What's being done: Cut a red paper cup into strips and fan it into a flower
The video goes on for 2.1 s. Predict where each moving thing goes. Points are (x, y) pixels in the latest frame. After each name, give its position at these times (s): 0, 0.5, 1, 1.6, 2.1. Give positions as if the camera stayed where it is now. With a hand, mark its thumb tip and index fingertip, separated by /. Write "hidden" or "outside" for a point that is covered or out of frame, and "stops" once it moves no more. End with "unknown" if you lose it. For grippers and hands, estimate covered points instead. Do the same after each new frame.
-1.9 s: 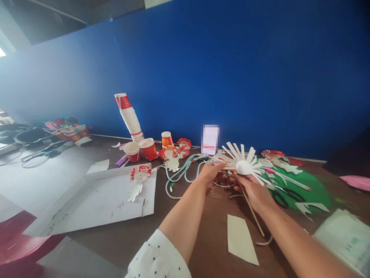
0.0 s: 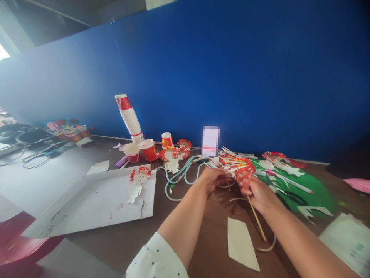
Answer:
thin wooden stick: (253, 210) (254, 215) (257, 217) stops
right hand: (239, 178)/(240, 173) (232, 182)/(234, 180) (235, 185)/(235, 181) (237, 186)/(240, 182) (236, 185)/(240, 182)

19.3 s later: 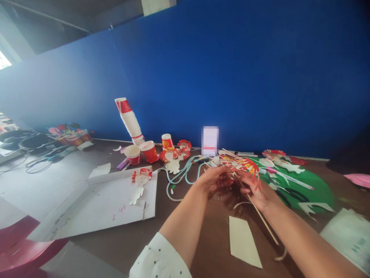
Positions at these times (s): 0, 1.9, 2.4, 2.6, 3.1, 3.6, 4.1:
red and white fringed paper cup flower: (243, 167) (246, 164) (246, 165) (237, 163) stops

